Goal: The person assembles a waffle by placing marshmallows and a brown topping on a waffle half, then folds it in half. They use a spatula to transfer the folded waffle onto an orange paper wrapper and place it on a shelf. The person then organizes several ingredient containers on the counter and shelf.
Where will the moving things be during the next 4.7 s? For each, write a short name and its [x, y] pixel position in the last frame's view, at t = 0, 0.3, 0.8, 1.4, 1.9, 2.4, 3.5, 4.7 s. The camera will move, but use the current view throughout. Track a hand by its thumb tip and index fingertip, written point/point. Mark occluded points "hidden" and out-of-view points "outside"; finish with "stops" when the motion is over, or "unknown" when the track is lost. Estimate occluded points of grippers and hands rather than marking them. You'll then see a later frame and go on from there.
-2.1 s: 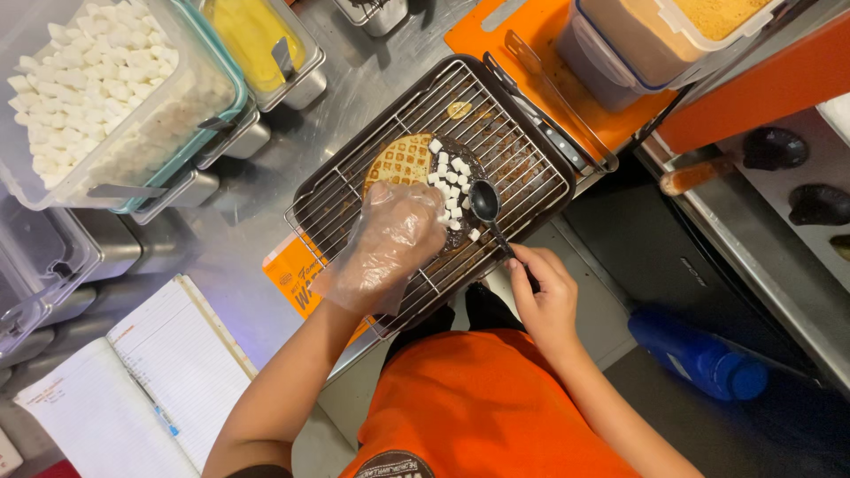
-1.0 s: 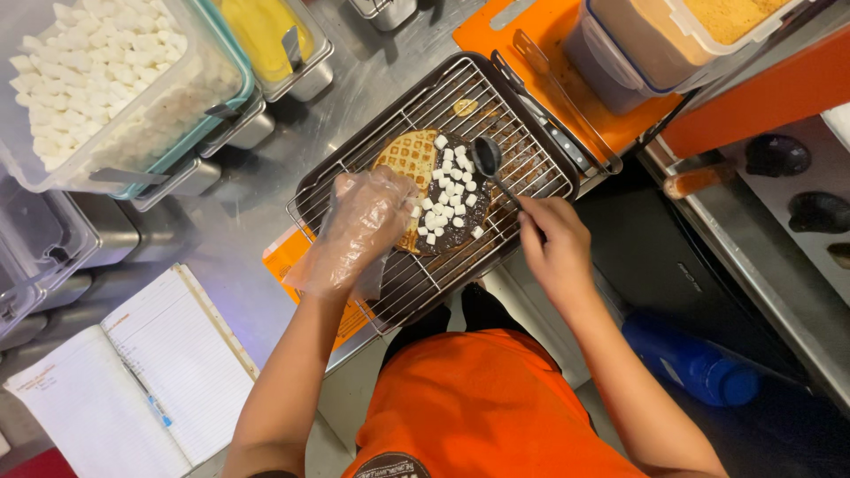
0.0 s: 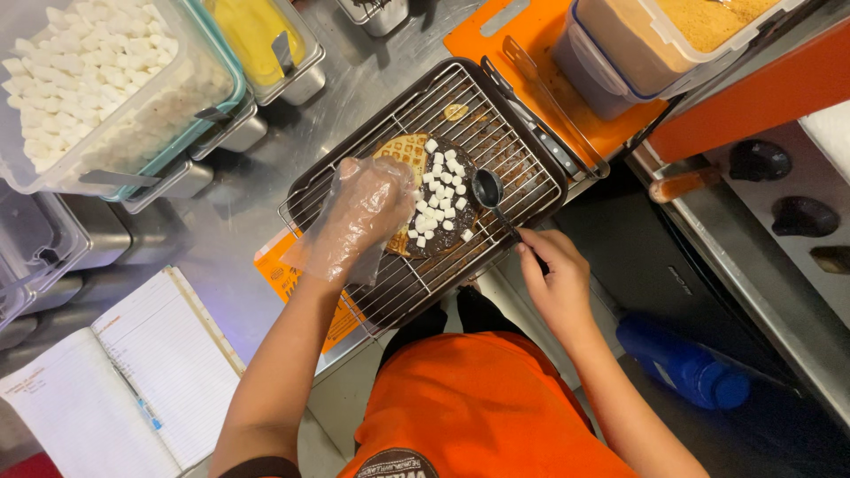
black measuring scoop: [505, 216] [506, 217] [513, 220] [512, 219] [507, 217] [508, 215] [507, 220] [101, 73]
left hand: [405, 200]/[401, 195] [412, 192]/[397, 209] [399, 226]/[397, 221] [472, 175]/[458, 188] [468, 225]/[465, 199] [451, 235]/[441, 202] [438, 224]/[444, 208] [350, 269]/[342, 215]
right hand: [522, 247]/[518, 230] [524, 247]/[521, 230] [531, 249]/[529, 231] [530, 247]/[524, 232] [528, 247]/[522, 230] [524, 244]/[519, 228] [521, 250]/[519, 232] [135, 52]/[134, 59]

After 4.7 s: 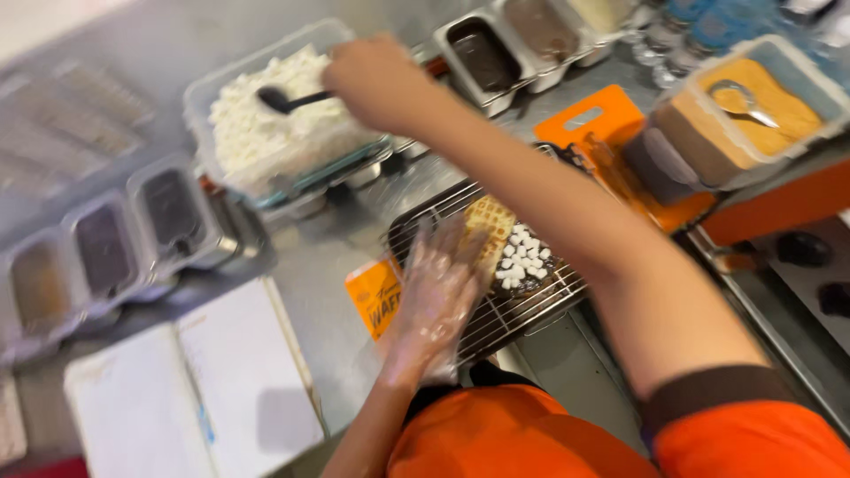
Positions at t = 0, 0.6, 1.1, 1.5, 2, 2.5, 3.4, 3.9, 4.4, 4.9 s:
metal spoon: [741, 104] [741, 104] [748, 102] [758, 103] [756, 115] [792, 95] [603, 219] [594, 206] [605, 194] [609, 201]
left hand: [479, 276]/[482, 231] [467, 271]/[466, 237] [538, 262]/[541, 232] [531, 260]/[531, 233] [519, 259]/[519, 236] [514, 259]/[514, 241] [498, 250]/[496, 231] stops
right hand: [349, 89]/[342, 94] [763, 68]/[765, 61] [762, 114]/[764, 101] [775, 100]/[771, 88] [764, 124]/[762, 101] [795, 118]/[806, 92] [604, 238]/[610, 207] [599, 222]/[602, 192] [605, 211]/[610, 182] [611, 218]/[616, 190]

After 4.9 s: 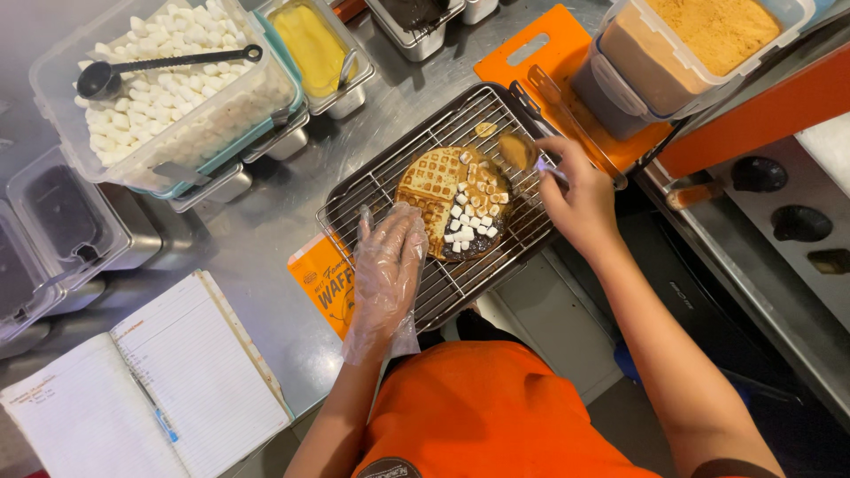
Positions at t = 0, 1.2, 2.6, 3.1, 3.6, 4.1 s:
round waffle: [453, 203] [453, 203] [452, 209] [455, 210] [460, 202] [494, 187]
metal spoon: [530, 158] [507, 227] [527, 193] [533, 181] [726, 29] [704, 51]
left hand: [415, 232]/[416, 213] [409, 238]/[409, 219] [408, 226]/[387, 208] [426, 214]/[389, 203] [439, 200]/[402, 189] [523, 213]/[488, 162]
right hand: [543, 173]/[545, 141] [519, 250]/[521, 216] [540, 205]/[546, 177] [550, 191]/[557, 166] [762, 30]/outside [635, 137]/[635, 112]

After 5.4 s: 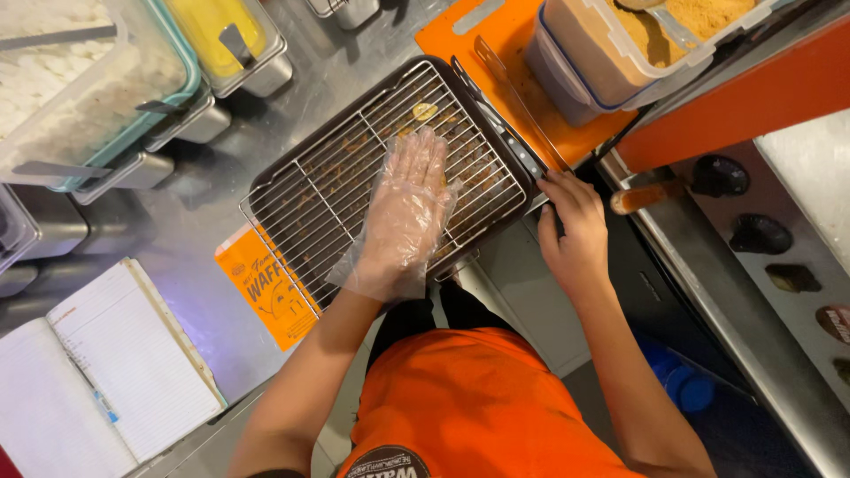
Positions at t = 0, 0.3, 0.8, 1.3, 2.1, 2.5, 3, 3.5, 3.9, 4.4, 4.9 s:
round waffle: [425, 166] [419, 181] [410, 206] [410, 206] [410, 206] [410, 206] [410, 206] [410, 206] [410, 206] [388, 213] [388, 202]
metal spatula tongs: [522, 104] [522, 104] [522, 104] [522, 104] [522, 104] [522, 104] [511, 104] [529, 189] [506, 205] [470, 200] [471, 207]
left hand: [449, 191]/[440, 142] [466, 204]/[450, 146] [461, 331]/[504, 327] [367, 388]/[418, 374] [475, 322]/[457, 288] [477, 299]/[462, 275] [268, 315]/[215, 326] [273, 311]/[221, 309] [275, 312]/[225, 311] [272, 316]/[225, 308] [260, 301]/[206, 290]
right hand: [548, 207]/[544, 182] [553, 242]/[551, 218] [514, 316]/[516, 318] [514, 345]/[514, 345] [480, 276]/[490, 268] [495, 288]/[494, 276] [522, 159]/[527, 136] [553, 230]/[551, 218] [537, 233]/[533, 224] [483, 214]/[475, 204] [483, 231]/[481, 238]

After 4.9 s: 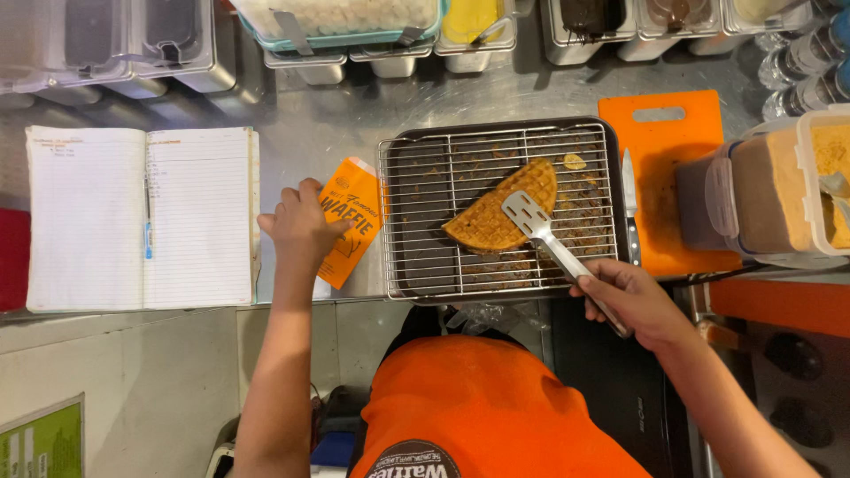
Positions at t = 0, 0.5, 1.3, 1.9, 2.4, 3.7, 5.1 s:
round waffle: [505, 210] [533, 208] [527, 210] [495, 208] [503, 203] [490, 216] [488, 212]
metal spatula tongs: [559, 256] [574, 266] [561, 273] [530, 269] [528, 268] [548, 278] [577, 234]
orange paper wrapper: [345, 222] [329, 212] [378, 202] [387, 197] [409, 222] [433, 235] [486, 231]
left hand: [350, 225]/[317, 190] [293, 201]/[296, 189] [426, 246]/[402, 217] [406, 206]/[403, 213] [474, 221]/[466, 222] [478, 187]/[470, 188] [471, 257]/[480, 183]
right hand: [584, 280]/[575, 285] [594, 298]/[580, 292] [576, 304]/[564, 295] [545, 304]/[539, 297] [540, 301]/[534, 297] [576, 299]/[570, 301] [646, 268]/[641, 225]

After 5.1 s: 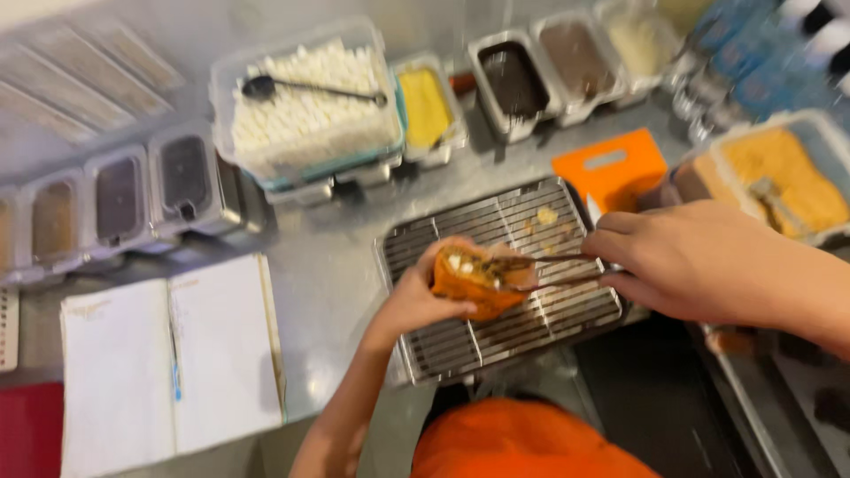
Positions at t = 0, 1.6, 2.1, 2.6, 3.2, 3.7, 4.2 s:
black measuring scoop: [312, 90] [312, 90] [312, 90] [312, 90] [279, 202] [242, 330] [341, 308]
metal spatula tongs: [551, 271] [506, 220] stops
clear tub of marshmallows: [305, 106] [305, 106] [305, 106] [286, 90] [157, 75] [182, 335] [315, 308]
teal plastic lid: [332, 166] [332, 166] [332, 166] [332, 166] [313, 125] [314, 151] [318, 199]
right hand: [610, 286]/[596, 254] [589, 296]/[596, 263] [576, 289]/[582, 256] [472, 193]/[460, 166] [344, 163]/[336, 144] unknown

